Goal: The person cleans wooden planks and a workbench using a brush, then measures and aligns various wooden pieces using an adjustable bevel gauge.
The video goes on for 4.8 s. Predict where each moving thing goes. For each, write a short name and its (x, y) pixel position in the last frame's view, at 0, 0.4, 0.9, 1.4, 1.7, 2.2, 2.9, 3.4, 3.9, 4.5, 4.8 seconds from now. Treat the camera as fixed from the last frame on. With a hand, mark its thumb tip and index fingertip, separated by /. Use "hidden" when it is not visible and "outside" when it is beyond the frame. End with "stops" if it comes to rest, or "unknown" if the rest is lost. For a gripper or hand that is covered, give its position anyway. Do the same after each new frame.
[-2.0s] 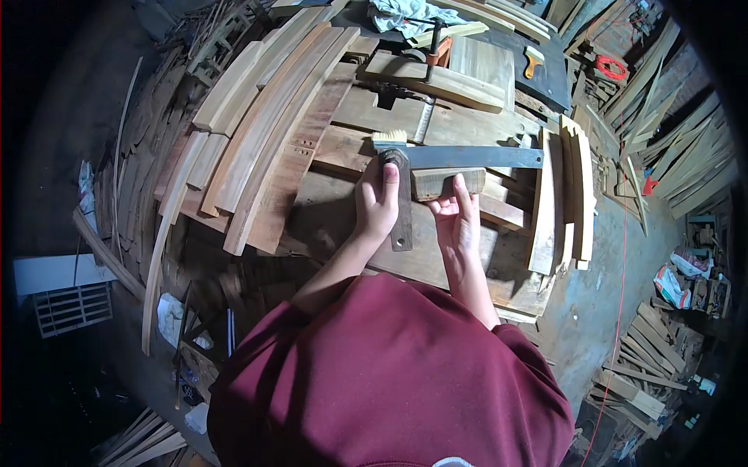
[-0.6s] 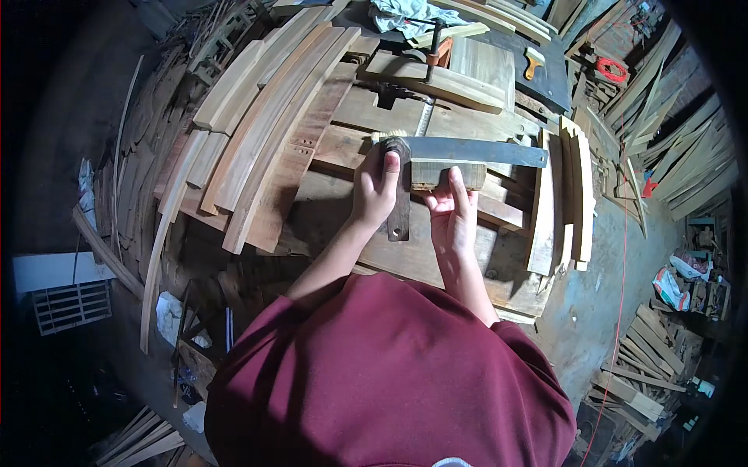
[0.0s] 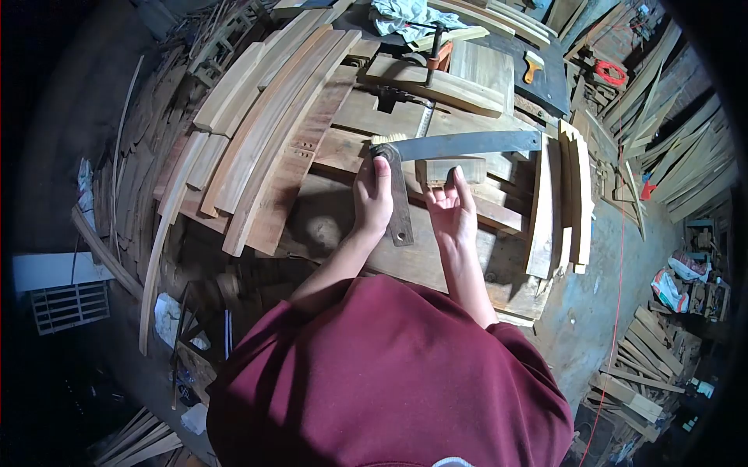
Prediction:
bevel gauge with steel blade and dark handle: (420, 148) (405, 144) (427, 157) (429, 160) (431, 159) (413, 153) (418, 158) (420, 160) (430, 160) (374, 141) (357, 136)
small wooden block: (451, 173) (454, 182) (450, 185) (450, 186) (451, 185) (450, 190) (447, 183) (450, 183) (449, 186) (473, 218) (467, 211)
left hand: (379, 159)/(389, 161) (366, 157)/(379, 165) (396, 171)/(397, 163) (398, 172)/(398, 167) (400, 170)/(399, 164) (381, 167)/(387, 161) (391, 175)/(393, 168) (395, 176)/(394, 168) (411, 179)/(404, 173) (355, 162)/(355, 163) (341, 161)/(339, 161)
right hand: (460, 173)/(455, 167) (476, 173)/(460, 157) (467, 174)/(449, 162) (461, 177)/(452, 165) (461, 177)/(452, 166) (477, 180)/(458, 166) (464, 179)/(454, 167) (465, 179)/(456, 167) (464, 184)/(459, 179) (479, 221)/(478, 215) (470, 210)/(465, 209)

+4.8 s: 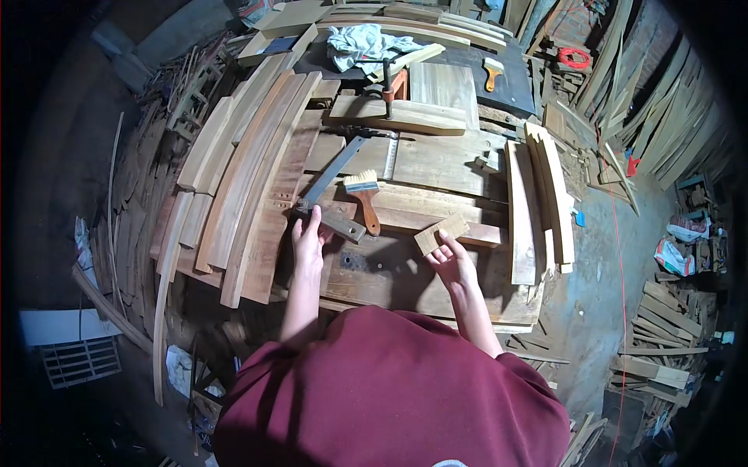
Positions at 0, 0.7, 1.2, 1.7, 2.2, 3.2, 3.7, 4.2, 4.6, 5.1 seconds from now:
small wooden block: (442, 235) (437, 228) (437, 218) (415, 217) (412, 218) (423, 229) (419, 220) stops
wide brush with brown wooden handle: (365, 196) (365, 196) (351, 201) (326, 187) (371, 187) (376, 220) (330, 210) (311, 216) (355, 200) (394, 207)
left hand: (316, 208)/(314, 207) (367, 244)/(372, 201) (346, 232)/(360, 214) (298, 181)/(301, 177) (373, 165)/(359, 173) (363, 205)/(364, 206) (311, 206)/(313, 202) (282, 217)/(286, 212) (338, 190)/(340, 186) (397, 207)/(397, 201)
right hand: (445, 234)/(441, 233) (442, 224)/(429, 231) (448, 240)/(475, 234) (417, 237)/(438, 223) (415, 243)/(431, 224) (426, 240)/(433, 227) (418, 255)/(441, 230) (421, 241)/(425, 249) (433, 238)/(427, 243) (436, 240)/(428, 241)

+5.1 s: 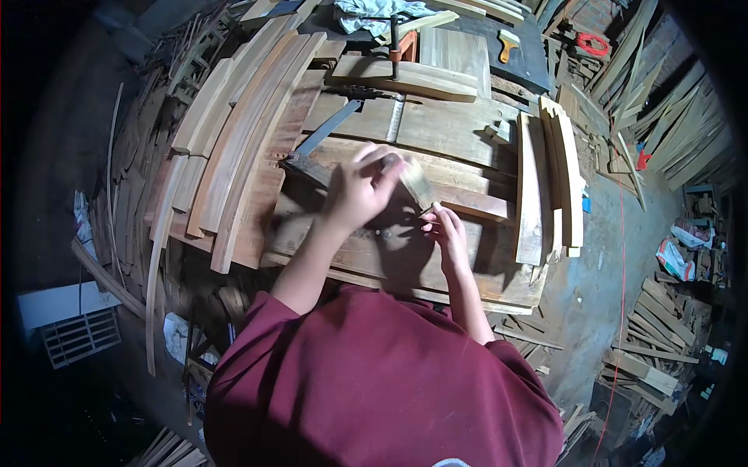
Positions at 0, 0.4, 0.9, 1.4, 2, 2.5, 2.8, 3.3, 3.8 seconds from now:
small wooden block: (418, 188) (415, 182) (418, 185) (424, 190) (416, 177) (535, 176) (539, 184) stops
wide brush with brown wooden handle: (394, 166) (404, 207) (329, 184) (415, 230) (329, 187) (347, 177) (344, 176) (450, 191) (462, 214)
left hand: (398, 168)/(399, 162) (396, 210)/(400, 199) (315, 187)/(317, 180) (403, 236)/(420, 224) (311, 197)/(309, 185) (298, 186)/(300, 171) (300, 188)/(308, 177) (380, 247)/(390, 232) (242, 212)/(226, 203)
right hand: (439, 208)/(431, 209) (438, 209)/(449, 202) (429, 203)/(438, 213) (462, 213)/(451, 213) (417, 199)/(431, 171) (531, 193)/(546, 170) (503, 195)/(522, 178) (438, 193)/(410, 207) (449, 220)/(444, 220)

